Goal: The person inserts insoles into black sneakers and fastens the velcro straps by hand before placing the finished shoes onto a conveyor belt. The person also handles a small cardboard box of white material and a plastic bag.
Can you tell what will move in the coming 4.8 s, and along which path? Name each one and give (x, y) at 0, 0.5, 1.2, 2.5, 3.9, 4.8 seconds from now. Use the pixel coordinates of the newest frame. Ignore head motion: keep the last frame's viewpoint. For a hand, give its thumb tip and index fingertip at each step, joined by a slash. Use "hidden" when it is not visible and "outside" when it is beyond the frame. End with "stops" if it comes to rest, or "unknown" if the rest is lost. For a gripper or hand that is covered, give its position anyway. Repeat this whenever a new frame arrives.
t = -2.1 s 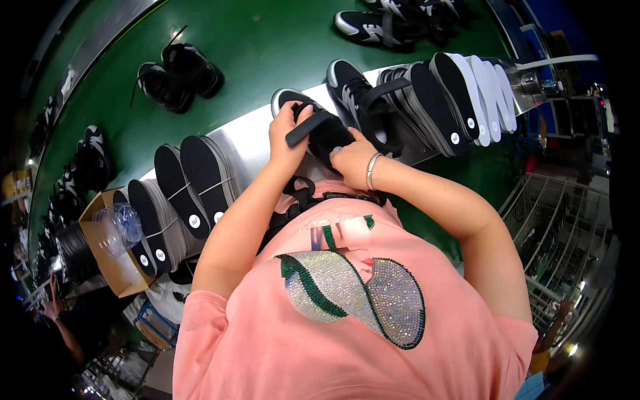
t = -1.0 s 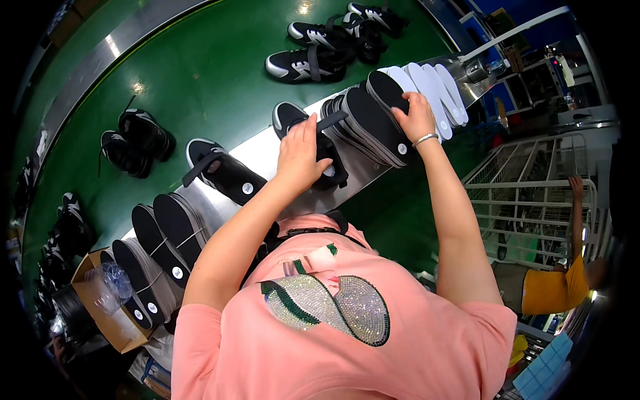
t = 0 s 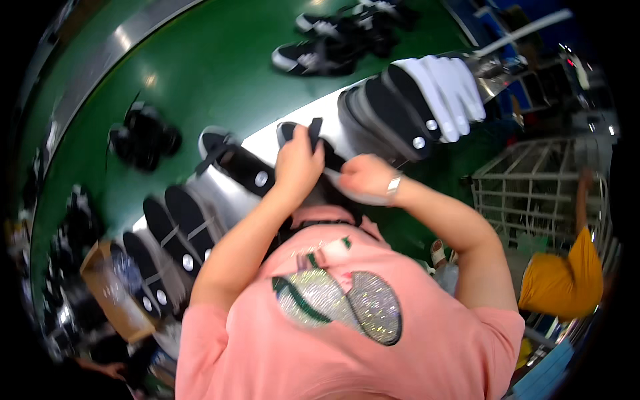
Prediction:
black and silver velcro sneaker: (315, 155) (314, 155) (305, 153) (308, 151) (311, 159) (309, 169)
left hand: (319, 143)/(305, 133) (305, 149)/(295, 141) (305, 144)/(295, 135) (306, 149)/(294, 142) (308, 145)/(305, 146) (205, 192)/(203, 180)
right hand: (343, 180)/(348, 182) (345, 195)/(346, 186) (330, 186)/(327, 182) (331, 179)/(328, 177) (323, 171)/(323, 172) (347, 164)/(341, 161)

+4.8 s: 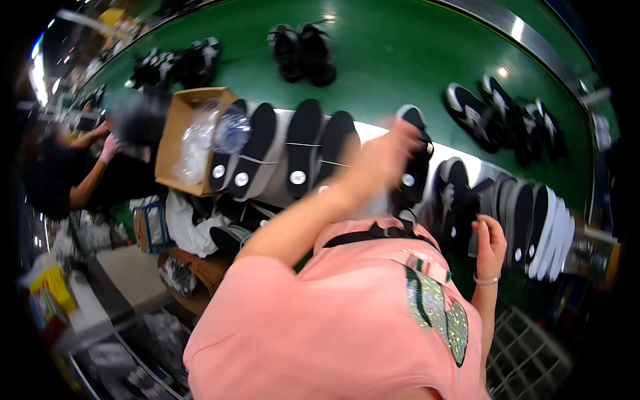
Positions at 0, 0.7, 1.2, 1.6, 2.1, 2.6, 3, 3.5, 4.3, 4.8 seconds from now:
black and silver velcro sneaker: (413, 157) (413, 157) (413, 157) (413, 157) (426, 149) (423, 137) (409, 58) (408, 74) stops
black and silver velcro sneaker: (455, 203) (460, 193) (464, 196) (469, 201) (471, 183) (465, 168) (449, 80) (442, 94) stops
black and silver velcro sneaker: (473, 117) (473, 117) (473, 117) (473, 117) (473, 117) (456, 110) (464, 96) (445, 158) (448, 171) (441, 177)
black and silver velcro sneaker: (502, 108) (502, 108) (502, 108) (502, 108) (502, 108) (502, 108) (495, 97) (493, 168) (494, 188) (494, 188)
black insole with white sticker: hidden hidden hidden (453, 220) (454, 202) (439, 192) (423, 104) hidden hidden hidden
left hand: (395, 147)/(399, 137) (468, 208)/(475, 189) (463, 204)/(471, 196) (468, 196)/(465, 187) (435, 179)/(431, 144) (432, 185)/(432, 154) (410, 96)/(406, 68) (451, 197)/(446, 158) (458, 171)/(456, 163) (447, 159)/(451, 158)
right hand: (482, 225)/(477, 219) (443, 230)/(437, 218) (441, 217)/(437, 213) (444, 249)/(447, 223) (446, 230)/(448, 223) (484, 143)/(486, 134) (480, 128)/(488, 124) (454, 207)/(465, 203) (448, 224)/(458, 210) (448, 177)/(440, 187)

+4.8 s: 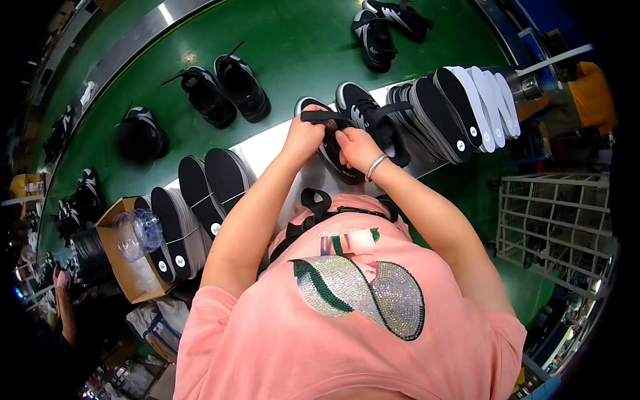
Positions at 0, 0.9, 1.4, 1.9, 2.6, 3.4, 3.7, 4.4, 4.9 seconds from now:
black insole with white sticker: (442, 113) (442, 113) (431, 105) (433, 107) (347, 143) (346, 141) (345, 140) hidden hidden
left hand: (325, 121)/(329, 117) (355, 152)/(354, 142) (110, 233)/(100, 233) (331, 148)/(314, 130) (334, 122)/(328, 117) (333, 123)/(327, 118) stops
right hand: (336, 135)/(337, 148) (364, 152)/(360, 151) (437, 130)/(448, 104) (434, 131)/(445, 108) (361, 164)/(363, 162) (358, 167)/(357, 162) (352, 161)/(350, 158) (349, 159)/(348, 158) (355, 162)/(351, 156)

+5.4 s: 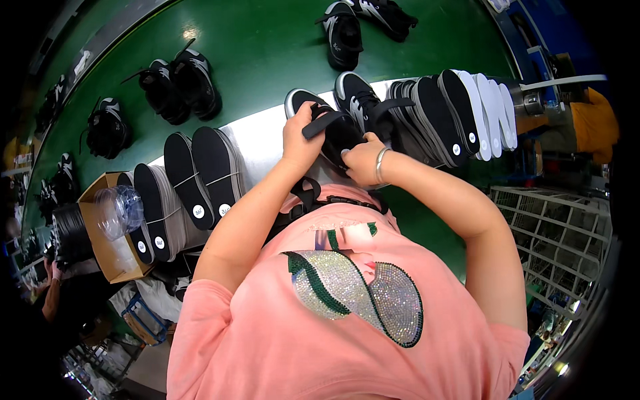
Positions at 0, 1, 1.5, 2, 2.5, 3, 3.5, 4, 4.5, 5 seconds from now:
black and silver velcro sneaker: (325, 130) (315, 136) (293, 126) stops
black and silver velcro sneaker: (363, 107) (363, 107) (367, 115) (367, 125) (365, 130) (366, 134) (353, 149) (355, 129) (365, 129) (364, 129)
black insole with white sticker: (338, 140) (323, 148) (316, 149) (308, 151) (308, 151) (308, 151) (308, 151) (308, 151) hidden hidden
black insole with white sticker: (457, 108) (457, 108) (457, 108) (457, 108) (457, 108) (457, 108) (457, 108) (457, 108) (458, 92) (461, 104)
left hand: (324, 116)/(320, 111) (306, 121)/(302, 110) (370, 147)/(368, 103) (359, 99)/(354, 95) (356, 99)/(352, 95) (358, 106)/(351, 100) (325, 129)/(324, 121) (112, 183)/(90, 192) (364, 126)/(352, 108) (362, 114)/(353, 107)
right hand: (352, 173)/(353, 168) (351, 170)/(350, 154) (371, 170)/(378, 165) (377, 158)/(381, 148) (367, 115)/(367, 111) (395, 137)/(394, 142) (389, 134)/(388, 124) (373, 131)/(368, 111) (450, 108)/(458, 99) (460, 106)/(462, 111)

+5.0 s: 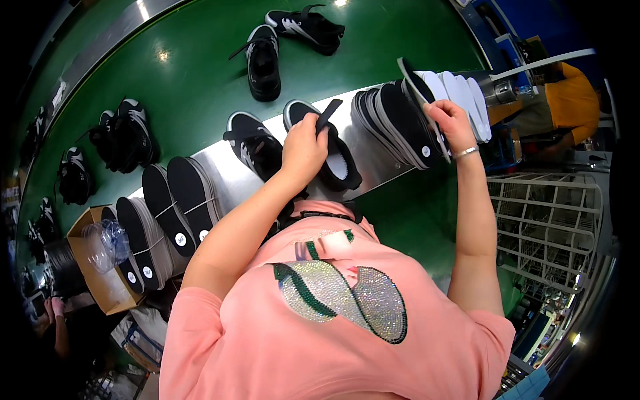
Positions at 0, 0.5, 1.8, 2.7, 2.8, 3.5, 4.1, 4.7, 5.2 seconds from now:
black and silver velcro sneaker: (256, 148) (256, 148) (256, 148) (256, 148) (256, 148) (178, 118) (161, 82) (159, 103) (159, 103)
black and silver velcro sneaker: (325, 146) (322, 138) (326, 142) (329, 144) (330, 144) (236, 111) (195, 71) (189, 90) (189, 90)
black and silver velcro sneaker: (263, 63) (263, 63) (263, 63) (263, 63) (263, 63) (263, 63) (253, 51) (298, 98) (299, 162)
black and silver velcro sneaker: (306, 30) (306, 30) (306, 30) (306, 30) (306, 30) (306, 30) (269, 24) (323, 72) (331, 151)
black insole with white sticker: (424, 108) (338, 146) hidden (342, 160) (342, 159) (261, 110) (198, 77) hidden hidden
left hand: (325, 129)/(316, 123) (329, 132)/(319, 127) (328, 131)/(319, 127) (328, 145)/(312, 124) (325, 149)/(308, 124) (211, 139)/(190, 112) (181, 74)/(175, 67) (147, 170)/(134, 169) (291, 285)/(286, 283)
right hand: (425, 109)/(428, 113) (346, 168)/(351, 165) (350, 168)/(347, 166) (357, 186)/(355, 181) (357, 186)/(354, 182) (317, 91)/(312, 82) (296, 65)/(292, 50) (331, 111)/(332, 91) (357, 183)/(350, 168)

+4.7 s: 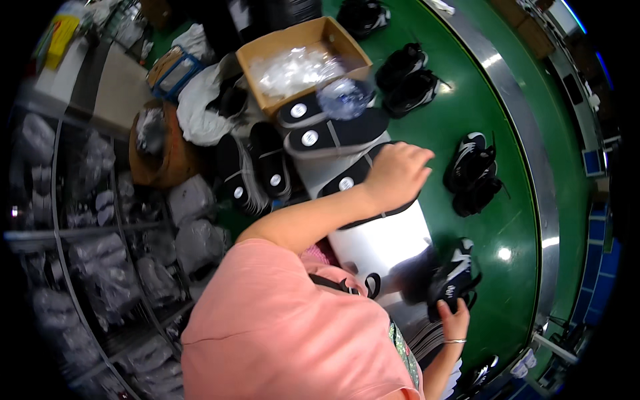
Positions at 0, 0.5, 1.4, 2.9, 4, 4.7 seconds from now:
black and silver velcro sneaker: (452, 278) (403, 284) stops
black and silver velcro sneaker: (468, 290) (418, 310) stops
translucent plastic bag with a paper cup: hidden hidden (272, 197) (272, 285) (277, 282) (280, 277)
coil of clear bluish plastic: (344, 97) (344, 97) (344, 97) (344, 97) (278, 313) (294, 255)
left hand: (428, 172)/(430, 157) (282, 278)/(279, 269) (224, 293)/(226, 294) (234, 257)/(234, 252) (283, 296)/(276, 289) (296, 238)/(290, 221)
right hand: (441, 303)/(454, 299) (397, 337)/(407, 330) (297, 207)/(298, 208) (314, 326)/(308, 318) (315, 352)/(326, 335) (317, 345)/(321, 336)

